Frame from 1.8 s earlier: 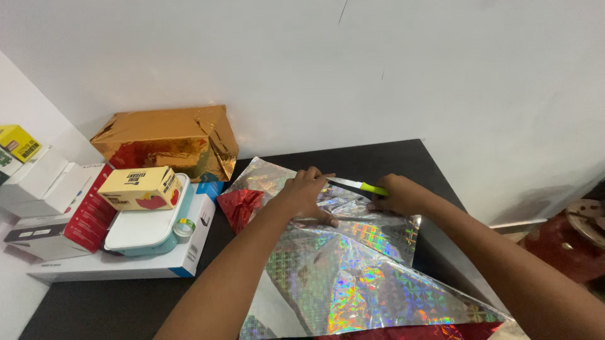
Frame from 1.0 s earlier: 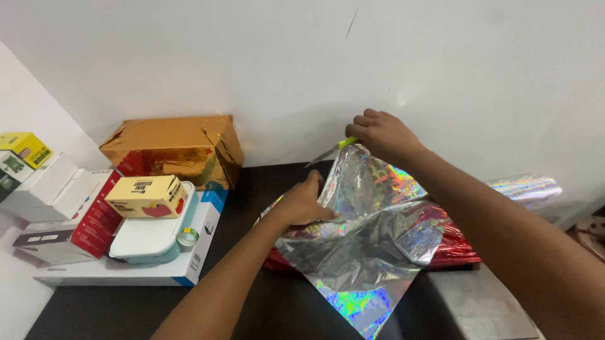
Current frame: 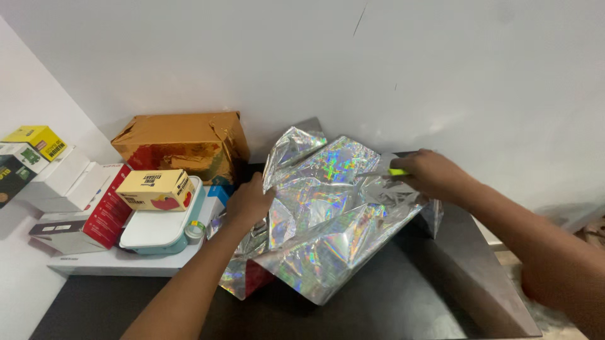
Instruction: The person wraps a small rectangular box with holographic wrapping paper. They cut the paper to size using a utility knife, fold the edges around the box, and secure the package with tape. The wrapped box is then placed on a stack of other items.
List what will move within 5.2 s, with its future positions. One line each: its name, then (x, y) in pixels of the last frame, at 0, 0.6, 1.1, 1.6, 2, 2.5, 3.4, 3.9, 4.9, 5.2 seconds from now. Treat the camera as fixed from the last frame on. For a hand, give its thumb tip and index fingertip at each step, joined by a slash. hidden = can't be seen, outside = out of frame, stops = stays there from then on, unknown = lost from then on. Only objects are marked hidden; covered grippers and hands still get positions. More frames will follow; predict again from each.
holographic wrapping paper sheet: (326, 217) (340, 249) (348, 251) (357, 241) (357, 232) (372, 230) (371, 229) (366, 234) (375, 232) (375, 232)
knife with lime-green handle: (389, 172) (429, 152) (434, 132) (455, 107) (464, 73) (355, 167) (397, 185) (427, 182) (317, 175) (317, 176)
left hand: (274, 190)/(261, 186) (332, 212)/(333, 188) (347, 212)/(342, 186) (346, 208)/(340, 183) (343, 206)/(338, 181) (344, 197)/(333, 172) (299, 190)/(289, 167) (299, 189)/(289, 167) (299, 188)/(285, 163) (293, 181)/(281, 160)
right hand: (400, 183)/(394, 179) (426, 159)/(434, 173) (422, 144)/(431, 165) (457, 120)/(456, 122) (463, 89)/(473, 96) (357, 175)/(355, 170) (400, 192)/(395, 173) (426, 190)/(422, 172) (316, 179)/(325, 181) (317, 181)/(324, 180)

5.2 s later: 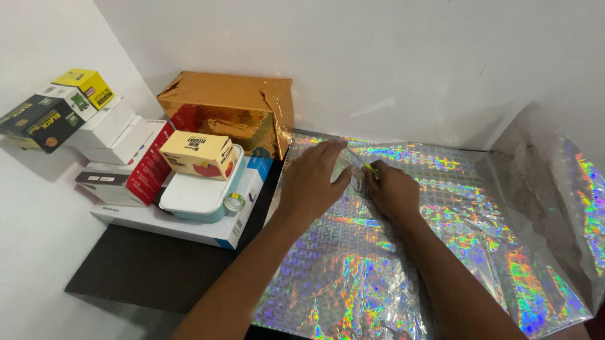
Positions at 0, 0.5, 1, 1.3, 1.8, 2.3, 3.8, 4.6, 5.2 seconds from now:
holographic wrapping paper sheet: (425, 241) (425, 241) (425, 241) (425, 241) (425, 241) (425, 241) (450, 255) (446, 240) (448, 240)
knife with lime-green handle: (365, 165) (363, 163) (361, 164) (362, 164) (372, 162) (370, 161) (392, 157) (400, 162) (399, 159)
small pale yellow box: (199, 155) (204, 145) (228, 124) (332, 162) (337, 177) (329, 165) (353, 180) (341, 175) (353, 166)
left hand: (344, 169)/(333, 145) (238, 155)/(203, 125) (265, 144)/(233, 105) (354, 192)/(351, 141) (345, 209)/(351, 164) (332, 197)/(307, 151) (365, 225)/(331, 179) (350, 202)/(340, 166) (342, 194)/(345, 172)
right hand: (365, 172)/(372, 171) (363, 169)/(371, 171) (360, 168)/(369, 171) (362, 169)/(370, 171) (369, 164)/(374, 168) (370, 162)/(374, 168) (391, 160)/(391, 174) (395, 162)/(399, 188) (395, 160)/(399, 184)

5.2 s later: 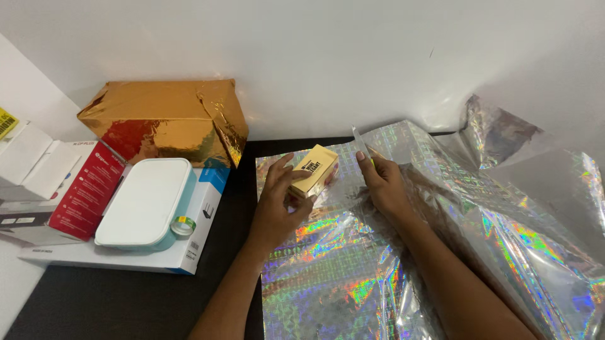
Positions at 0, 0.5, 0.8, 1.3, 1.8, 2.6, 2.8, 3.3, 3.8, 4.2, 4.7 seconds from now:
holographic wrapping paper sheet: (425, 236) (427, 236) (427, 236) (427, 236) (424, 243) (425, 246) (425, 244) (426, 241) (432, 239) (438, 238) (439, 238)
knife with lime-green handle: (366, 153) (368, 152) (369, 152) (367, 152) (370, 150) (372, 157) (348, 159) (351, 153) (358, 156) (354, 151) (365, 153)
small pale yellow box: (313, 172) (305, 169) (304, 168) (306, 177) (319, 191) (319, 191) (319, 191) (319, 191) (319, 191) (319, 191) (341, 173)
left hand: (307, 201)/(308, 176) (293, 191)/(285, 157) (296, 191)/(284, 157) (293, 180)/(286, 158) (292, 194)/(288, 173) (295, 196)/(290, 175) (295, 197)/(289, 176) (310, 207)/(295, 180) (314, 210)/(299, 178) (316, 211)/(301, 177) (352, 207)/(336, 153)
right hand: (361, 155)/(369, 180) (364, 155)/(369, 180) (364, 156)/(368, 175) (363, 156)/(372, 182) (368, 153)/(371, 177) (373, 160)/(370, 159) (349, 162)/(351, 146) (351, 158)/(351, 145) (356, 160)/(356, 147) (353, 158)/(357, 144) (362, 159)/(366, 143)

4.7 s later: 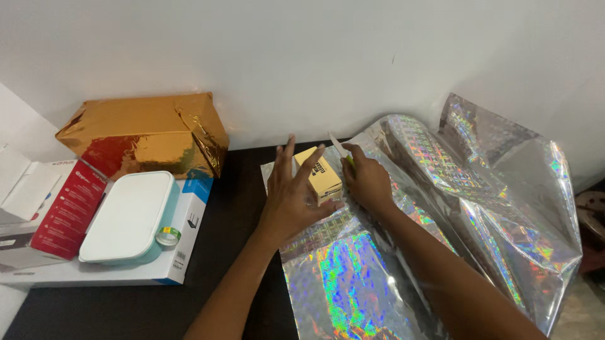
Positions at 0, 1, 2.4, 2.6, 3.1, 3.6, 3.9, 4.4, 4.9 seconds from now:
holographic wrapping paper sheet: (421, 231) (420, 223) (438, 245) (447, 243) (439, 238) (438, 238) (437, 237) (433, 234) (430, 232)
knife with lime-green handle: (346, 156) (340, 162) (341, 162) (340, 164) (334, 161) (332, 162) (329, 162) (322, 162) (320, 161)
small pale yellow box: (320, 174) (299, 169) (307, 182) stops
left hand: (335, 207)/(317, 157) (300, 172)/(298, 153) (297, 140)/(297, 134) (305, 148)/(305, 144) (305, 155)/(313, 147) (302, 160)/(310, 151) (298, 164)/(310, 152) stops
right hand: (343, 162)/(346, 146) (341, 171)/(339, 152) (340, 167)/(337, 149) (339, 169)/(337, 151) (335, 171)/(334, 153) (334, 171)/(332, 154) (333, 173)/(331, 155) (325, 171)/(323, 152) (325, 175)/(323, 155)

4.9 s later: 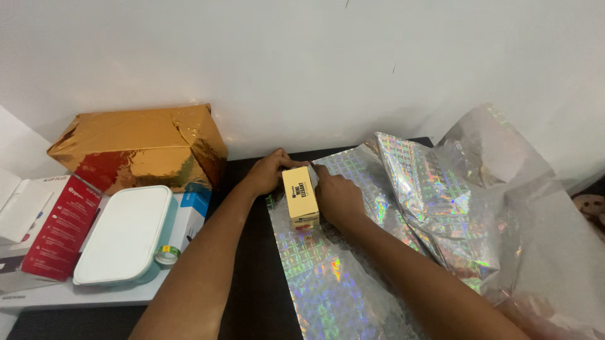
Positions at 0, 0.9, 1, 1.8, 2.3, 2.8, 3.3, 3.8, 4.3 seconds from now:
holographic wrapping paper sheet: (425, 241) (437, 250) (438, 251) (438, 252) (430, 244) (420, 238) stops
knife with lime-green handle: (315, 173) (313, 172) (314, 173) (320, 171) (315, 166) (322, 174) (328, 176) (326, 180) (323, 177)
left hand: (292, 177)/(306, 163) (299, 172)/(304, 166) (302, 170)/(299, 168) (295, 175)/(306, 163) (303, 175)/(302, 157) (305, 175)/(298, 163) (298, 165)/(296, 144) (298, 162)/(297, 142) (300, 164)/(291, 138)

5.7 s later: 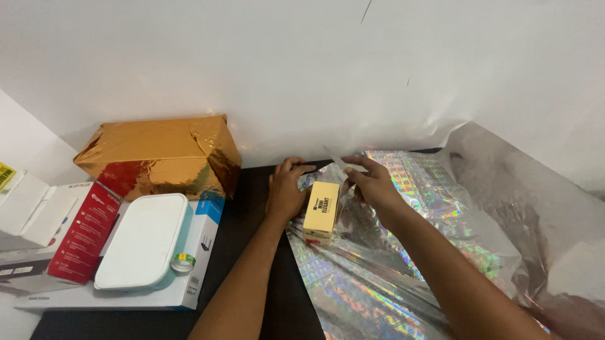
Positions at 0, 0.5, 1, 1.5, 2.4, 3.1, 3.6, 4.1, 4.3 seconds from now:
holographic wrapping paper sheet: (435, 246) (447, 244) (456, 248) (452, 245) (444, 250) stops
knife with lime-green handle: (344, 167) (381, 182) (400, 186) (352, 180) (341, 176) (348, 175) (338, 181) stops
left hand: (317, 189)/(315, 169) (314, 185)/(312, 164) (322, 178)/(317, 166) (323, 181)/(319, 172) (314, 170)/(312, 166) (320, 179)/(312, 156) (314, 167)/(311, 151) (312, 163)/(310, 151) (318, 156)/(309, 157)
right hand: (349, 170)/(344, 163) (383, 189)/(380, 178) (400, 197)/(397, 180) (351, 186)/(350, 174) (343, 181)/(340, 170) (347, 180)/(345, 167) (339, 187)/(335, 174) stops

